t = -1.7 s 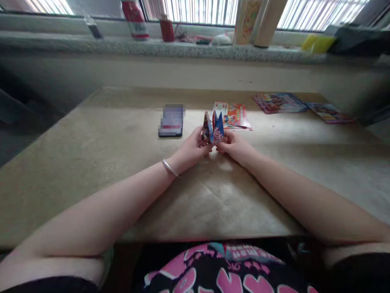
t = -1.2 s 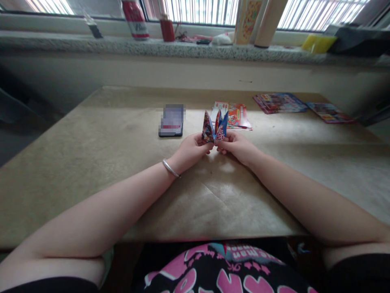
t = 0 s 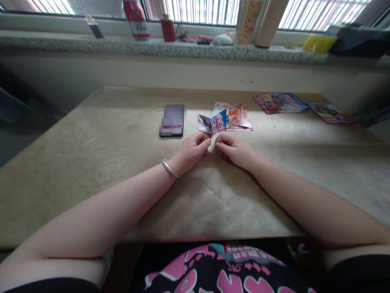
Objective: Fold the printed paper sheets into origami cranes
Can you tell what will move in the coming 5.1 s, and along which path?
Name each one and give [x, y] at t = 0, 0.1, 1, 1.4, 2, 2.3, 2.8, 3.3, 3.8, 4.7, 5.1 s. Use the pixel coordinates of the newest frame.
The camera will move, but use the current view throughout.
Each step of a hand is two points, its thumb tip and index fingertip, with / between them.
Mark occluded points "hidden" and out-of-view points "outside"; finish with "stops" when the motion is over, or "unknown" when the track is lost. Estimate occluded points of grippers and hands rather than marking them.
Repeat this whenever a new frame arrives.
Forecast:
folded blue printed origami paper: [214, 125] [211, 126] [215, 135] [212, 131] [214, 139] [214, 142] [214, 142] [214, 143] [217, 145] [221, 144] [220, 142]
left hand: [211, 141]/[208, 147] [208, 141]/[204, 149] [208, 135]/[208, 135] [211, 137]/[200, 125] [214, 141]/[214, 141] [216, 142]/[217, 138] [218, 142]/[216, 141] [217, 142]/[216, 141] [213, 149]/[215, 138] [216, 159]/[222, 156] [216, 159]/[223, 156]
right hand: [215, 146]/[219, 149] [218, 145]/[224, 149] [216, 139]/[224, 141] [217, 137]/[220, 134] [214, 143]/[215, 140] [213, 144]/[216, 145] [214, 144]/[218, 138] [214, 142]/[216, 141] [218, 144]/[219, 136] [222, 148]/[219, 140] [221, 147]/[218, 144]

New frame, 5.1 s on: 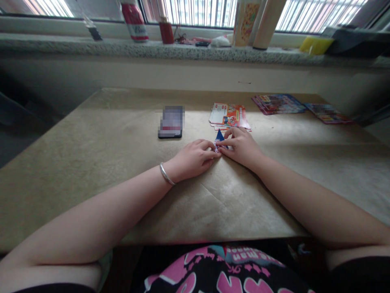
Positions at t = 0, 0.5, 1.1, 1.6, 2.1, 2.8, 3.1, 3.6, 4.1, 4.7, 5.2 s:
left hand: [214, 160]/[221, 157] [214, 160]/[221, 157] [213, 162]/[221, 158] [212, 161]/[221, 157] [212, 161]/[221, 157] [214, 164]/[222, 153] [214, 164]/[223, 155] [214, 161]/[222, 156] [211, 160]/[216, 148] [210, 156]/[208, 141] [204, 148]/[204, 148]
right hand: [219, 148]/[217, 145] [219, 150]/[215, 150] [222, 147]/[219, 139] [221, 143]/[221, 133] [221, 142]/[218, 135] [221, 148]/[220, 135] [224, 145]/[223, 136] [222, 151]/[222, 148] stops

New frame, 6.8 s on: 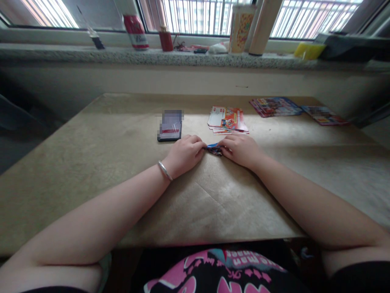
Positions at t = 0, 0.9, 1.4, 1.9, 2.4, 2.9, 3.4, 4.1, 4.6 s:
left hand: [203, 150]/[205, 149] [201, 148]/[198, 149] [201, 150]/[199, 151] [201, 150]/[199, 151] [201, 150]/[201, 148] [207, 150]/[204, 150] [202, 148]/[198, 149] stops
right hand: [221, 148]/[219, 148] [221, 150]/[225, 152] [221, 150]/[219, 146] [221, 151]/[217, 144] [221, 151]/[219, 150] [215, 150]/[215, 150] [222, 151]/[223, 151] [227, 151]/[228, 152] [222, 152]/[222, 152]

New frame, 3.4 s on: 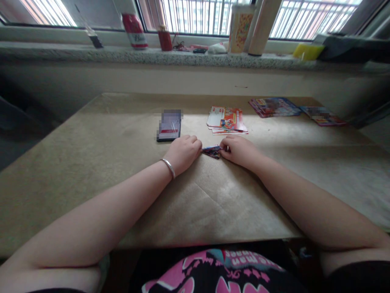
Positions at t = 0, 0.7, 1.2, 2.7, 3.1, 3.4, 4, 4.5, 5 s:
left hand: [201, 148]/[197, 150] [200, 148]/[196, 150] [200, 149]/[197, 151] [209, 162]/[209, 147] [204, 150]/[204, 151] [202, 149]/[203, 148] [204, 149]/[207, 149] [200, 150]/[202, 150] [200, 153]/[204, 154]
right hand: [221, 151]/[222, 151] [226, 151]/[228, 153] [221, 152]/[222, 152] [221, 144]/[228, 150] [222, 139]/[221, 142] [218, 148]/[217, 146] [218, 150]/[216, 150] [220, 151]/[216, 151] [225, 152]/[216, 154]

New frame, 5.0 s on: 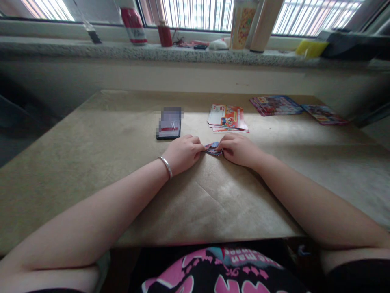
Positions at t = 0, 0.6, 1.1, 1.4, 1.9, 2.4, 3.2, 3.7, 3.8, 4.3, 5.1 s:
folded blue printed origami paper: [213, 149] [214, 149] [215, 149] [214, 151] [213, 148] [215, 148] [217, 148] [216, 148] [217, 147] [213, 144] [209, 142]
left hand: [200, 152]/[204, 152] [206, 156]/[209, 150] [205, 157]/[200, 154] [209, 157]/[208, 144] [209, 155]/[210, 140] [208, 159]/[212, 154] [206, 161]/[218, 159] [206, 161]/[218, 158] [205, 161]/[218, 158] [209, 159]/[215, 155] [207, 147]/[203, 140]
right hand: [225, 151]/[216, 152] [215, 150]/[212, 144] [224, 145]/[217, 142] [222, 150]/[223, 149] [214, 156]/[214, 148] [214, 155]/[218, 144] [220, 143]/[216, 140] [215, 145]/[217, 135] [217, 142]/[218, 135] [221, 140]/[218, 138] [213, 144]/[215, 143]

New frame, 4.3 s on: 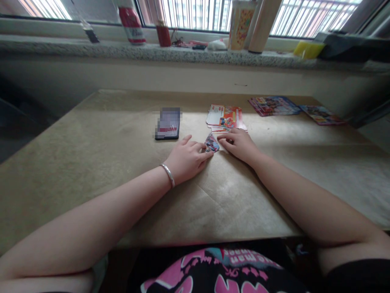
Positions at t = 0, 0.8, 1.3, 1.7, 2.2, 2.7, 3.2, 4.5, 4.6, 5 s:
folded blue printed origami paper: [211, 144] [208, 143] [208, 143] [208, 142] [208, 144] [208, 149] [208, 149] [209, 148] [208, 149] [207, 151]
left hand: [208, 159]/[214, 156] [206, 147]/[201, 140] [203, 146]/[204, 139] [203, 146]/[204, 141] [203, 147]/[203, 148] [201, 154]/[207, 151] [207, 154]/[206, 149] [204, 150]/[200, 151] [204, 149]/[204, 145] [204, 150]/[205, 143]
right hand: [219, 140]/[217, 139] [212, 145]/[213, 143] [213, 147]/[215, 143] [214, 146]/[213, 144] [214, 147]/[211, 148] [216, 150]/[210, 151] [212, 152]/[209, 151] [210, 153]/[213, 144] [210, 155]/[211, 144] [210, 154]/[207, 144]

